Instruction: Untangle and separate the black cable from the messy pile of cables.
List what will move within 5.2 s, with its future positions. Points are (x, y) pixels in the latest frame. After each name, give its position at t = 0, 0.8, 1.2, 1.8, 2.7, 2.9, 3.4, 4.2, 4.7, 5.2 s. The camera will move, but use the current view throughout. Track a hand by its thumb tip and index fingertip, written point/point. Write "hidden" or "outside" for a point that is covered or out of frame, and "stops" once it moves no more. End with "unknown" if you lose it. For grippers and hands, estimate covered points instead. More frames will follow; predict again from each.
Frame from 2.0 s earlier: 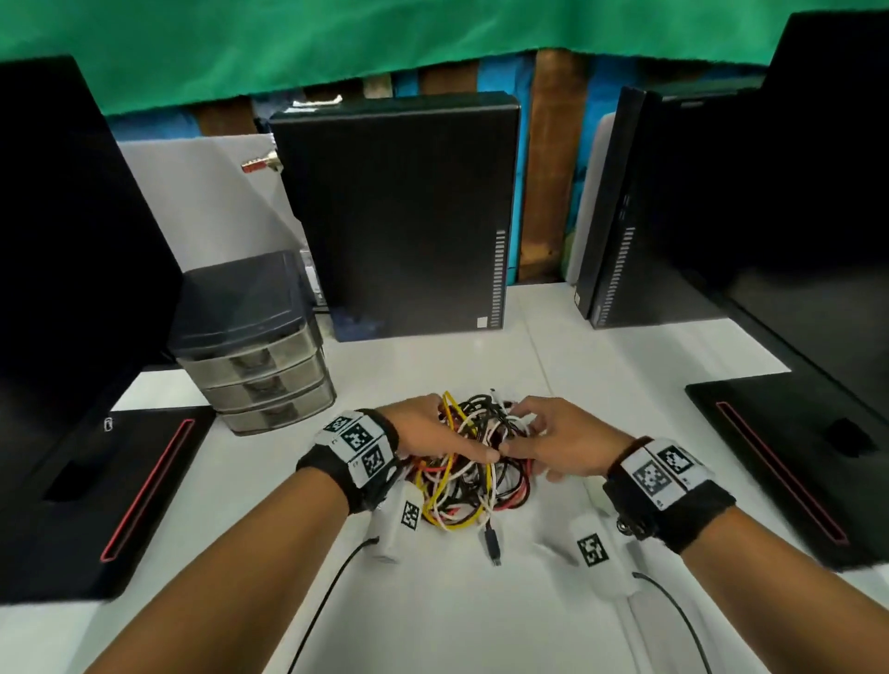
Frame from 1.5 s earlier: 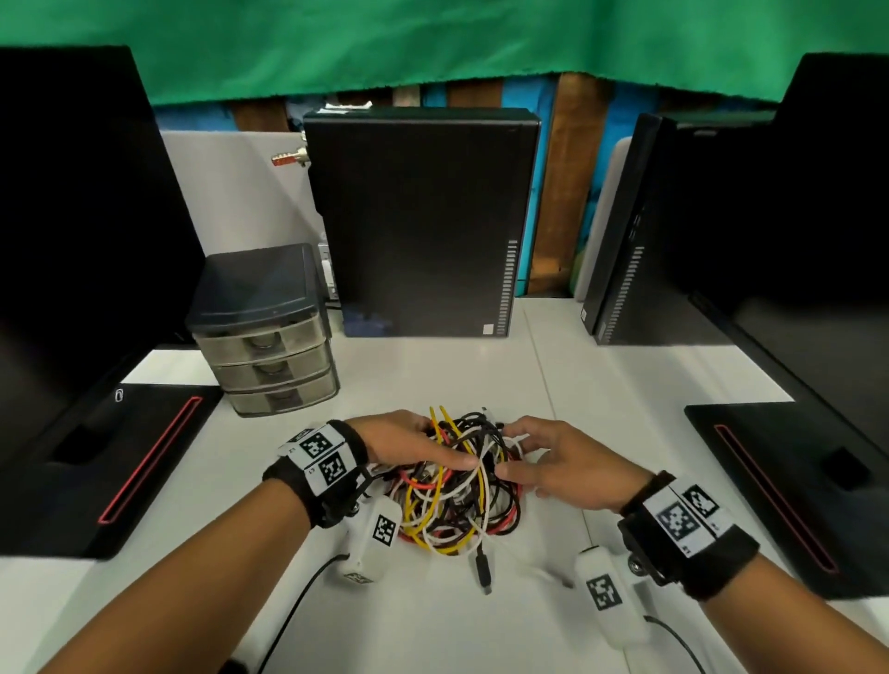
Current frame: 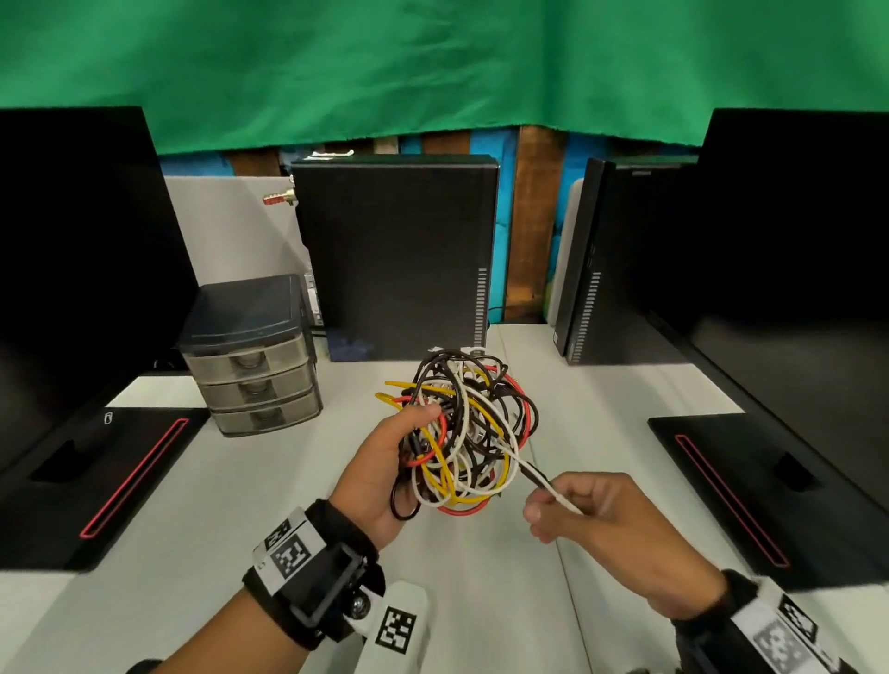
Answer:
tangled bundle of multicolored cables: (464, 431) (488, 458) (493, 472) (516, 487) (471, 531) (483, 534) (496, 543) (479, 538) (477, 529) (464, 522)
black cable: hidden hidden hidden hidden (554, 507) (602, 602) (531, 620) (597, 465) (545, 475) (547, 501)
left hand: (438, 411)/(464, 403) (472, 440)/(486, 442) (496, 480)/(472, 440) (545, 524)/(512, 435) (498, 538)/(455, 473) (511, 547)/(476, 488) (501, 557)/(517, 460) (476, 544)/(508, 483) (473, 535)/(486, 471) (478, 524)/(477, 470)
right hand: (527, 509)/(527, 521) (546, 480)/(530, 494) (548, 489)/(526, 484) (551, 478)/(538, 480) (571, 512)/(558, 530) (534, 525)/(532, 550) (540, 500)/(517, 479) (582, 465)/(586, 484) (528, 535)/(536, 529) (553, 502)/(537, 506)

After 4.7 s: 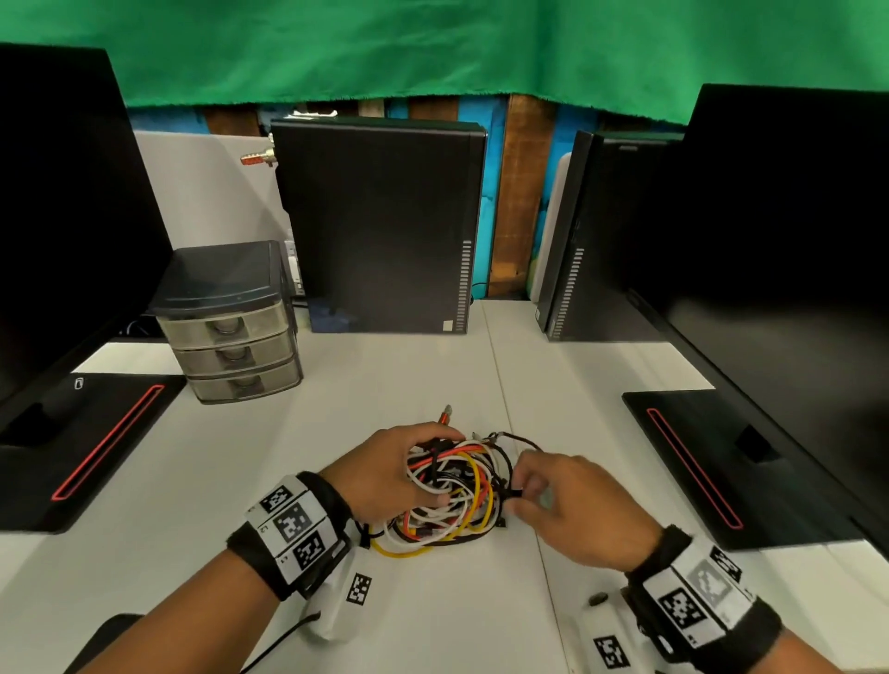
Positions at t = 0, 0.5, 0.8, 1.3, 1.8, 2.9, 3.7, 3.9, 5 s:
black cable: (521, 442) (522, 468) (511, 469) (515, 467) (508, 485) (527, 473) (525, 456) (523, 449) (575, 489)
left hand: (449, 499)/(464, 438) (454, 487)/(455, 438) (457, 483)/(459, 440) (437, 459)/(456, 448) (443, 458)/(461, 450) (452, 481)/(457, 449) (443, 476)/(451, 453) (437, 456)/(453, 452) unknown
right hand: (502, 498)/(510, 493) (527, 468)/(512, 471) (509, 474)/(492, 468) (518, 466)/(501, 468) (491, 490)/(474, 490) (509, 476)/(488, 486) (523, 461)/(511, 465) (522, 446)/(510, 450) (537, 426)/(519, 421)

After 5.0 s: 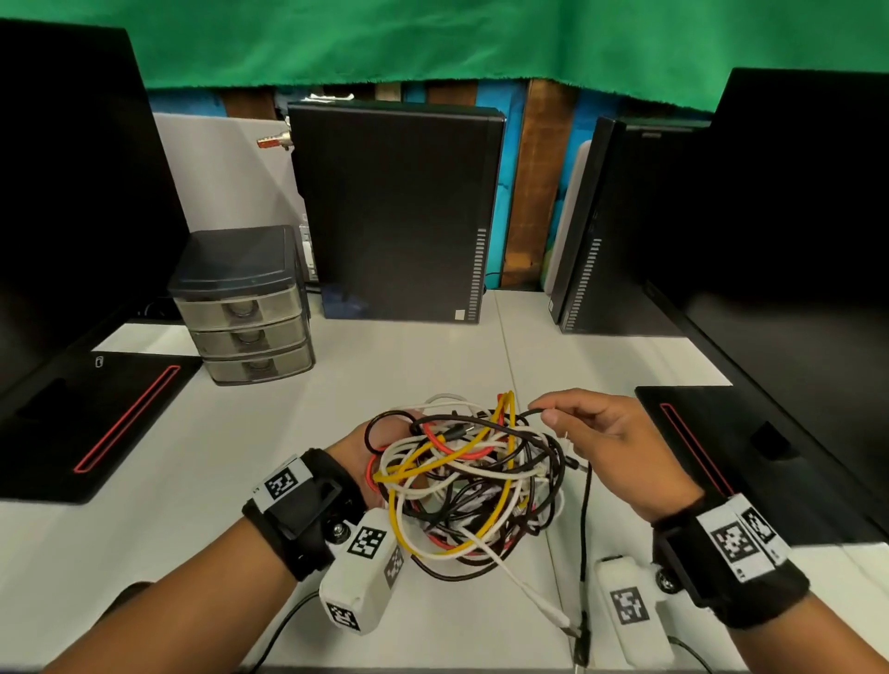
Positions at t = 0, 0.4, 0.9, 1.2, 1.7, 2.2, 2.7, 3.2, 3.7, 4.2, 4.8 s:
tangled bundle of multicolored cables: hidden hidden (460, 446) (468, 434) (441, 399) (448, 398) (445, 396) (434, 387) (384, 366) (377, 386) (410, 401)
black cable: (586, 479) (579, 490) hidden hidden hidden (508, 424) (502, 418) (511, 453) (518, 433) (564, 427) (565, 426)
right hand: (549, 416)/(531, 410) (541, 419)/(517, 414) (480, 482)/(459, 465) (483, 483)/(469, 476) (463, 485)/(459, 456) (504, 428)/(508, 439) (500, 442)/(531, 433) (495, 463)/(522, 473) (538, 441)/(582, 473) (562, 428)/(572, 434) (571, 415)/(569, 415)

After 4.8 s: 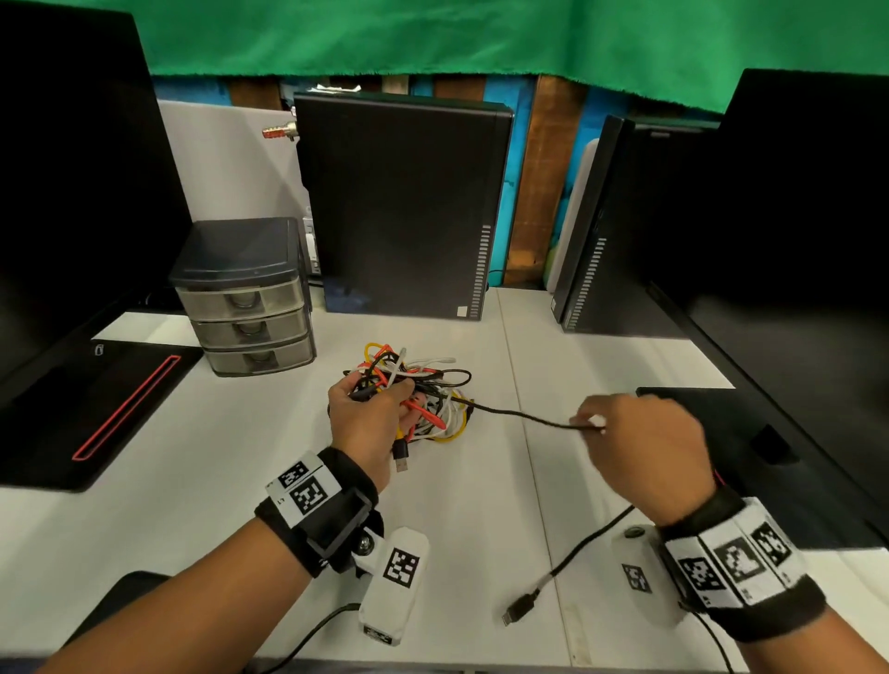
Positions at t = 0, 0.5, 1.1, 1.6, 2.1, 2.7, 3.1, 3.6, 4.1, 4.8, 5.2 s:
tangled bundle of multicolored cables: (411, 396) (416, 405) (424, 447) (441, 451) (445, 459) (452, 468) (449, 468) (447, 468) (410, 427) (409, 409) (409, 408)
black cable: (567, 425) (572, 465) (519, 516) (525, 453) (641, 444) (646, 443) (648, 443) (649, 442) (603, 435) (543, 426) (542, 407)
left hand: (409, 385)/(378, 372) (423, 404)/(400, 392) (395, 385)/(379, 372) (406, 440)/(409, 417) (423, 426)/(432, 434) (428, 448)/(445, 425) (414, 439)/(441, 426) (408, 472)/(440, 433) (384, 421)/(396, 401) (413, 440)/(403, 410) (407, 413)/(400, 405)
right hand: (573, 414)/(571, 414) (544, 487)/(544, 403) (489, 515)/(493, 507) (522, 458)/(514, 463) (513, 461)/(496, 460) (523, 455)/(503, 454) (527, 451)/(515, 451) (537, 451)/(526, 450) (485, 404)/(472, 382) (413, 451)/(410, 451) (413, 451)/(415, 455)

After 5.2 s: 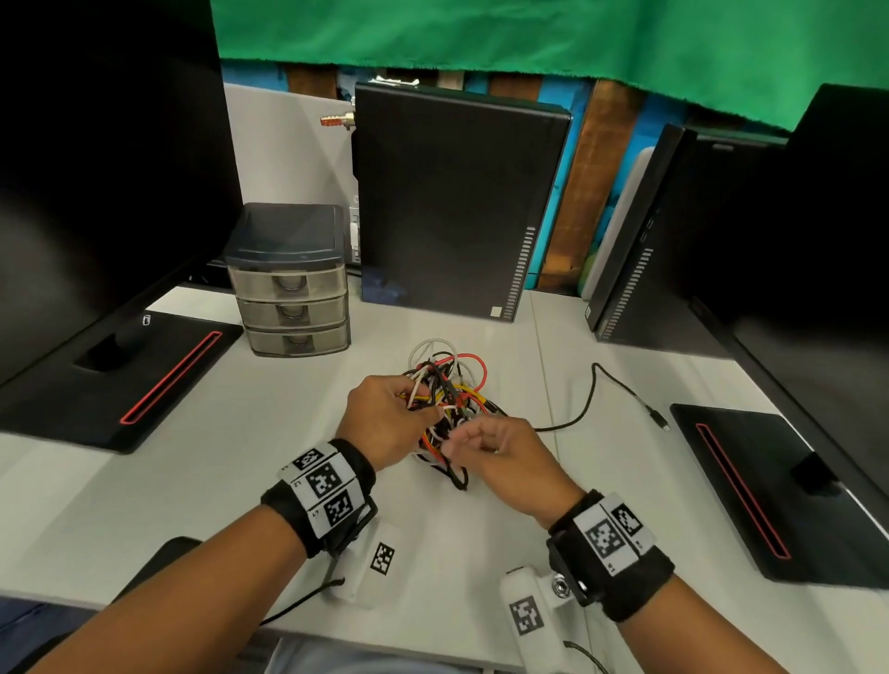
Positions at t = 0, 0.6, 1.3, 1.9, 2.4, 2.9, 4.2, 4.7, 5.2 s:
tangled bundle of multicolored cables: (447, 403) (455, 400) (459, 394) (450, 404) (441, 402) (459, 407) (401, 374) (398, 378) (413, 382)
black cable: (581, 414) (523, 355) (440, 565) (437, 633) (449, 545) (459, 537) (633, 506) (565, 487) (624, 430)
left hand: (442, 408)/(436, 399) (456, 410)/(438, 401) (451, 420)/(439, 406) (446, 417)/(434, 402) (430, 406)/(418, 391) (454, 404)/(438, 395) (394, 364)/(386, 357) (389, 361)/(357, 355) (411, 366)/(386, 362)
right hand: (447, 446)/(449, 450) (433, 433)/(442, 463) (420, 444)/(431, 475) (420, 456)/(438, 496) (439, 549)/(478, 579) (452, 552)/(496, 564) (639, 400)/(632, 417) (528, 418)/(528, 408) (481, 451)/(468, 448)

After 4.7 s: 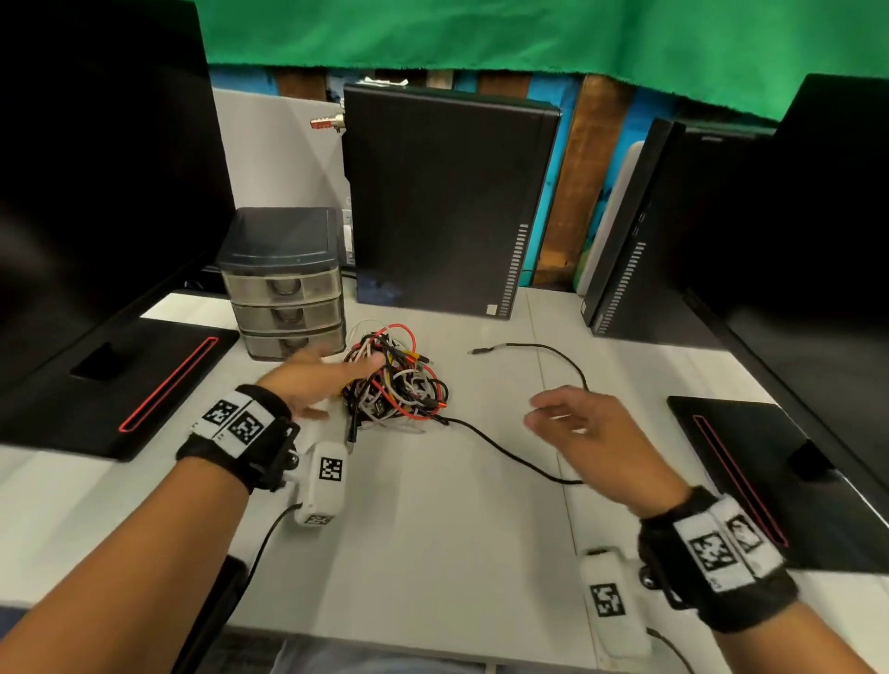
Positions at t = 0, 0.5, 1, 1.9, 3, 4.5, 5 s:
tangled bundle of multicolored cables: (394, 378) (410, 382) (451, 390) (451, 416) (454, 418) (452, 414) (445, 401)
black cable: (563, 481) (621, 423) (636, 423) (630, 413) (620, 418) (608, 401) (542, 431)
left hand: (385, 361)/(354, 356) (407, 365)/(382, 362) (436, 378)/(445, 347) (440, 431)/(429, 389) (445, 424)/(425, 399) (437, 417)/(409, 391) (419, 400)/(392, 379)
right hand: (524, 414)/(525, 404) (479, 448)/(466, 446) (518, 449)/(510, 455) (536, 446)/(525, 449) (510, 473)/(506, 482) (504, 455)/(523, 459) (544, 453)/(582, 467)

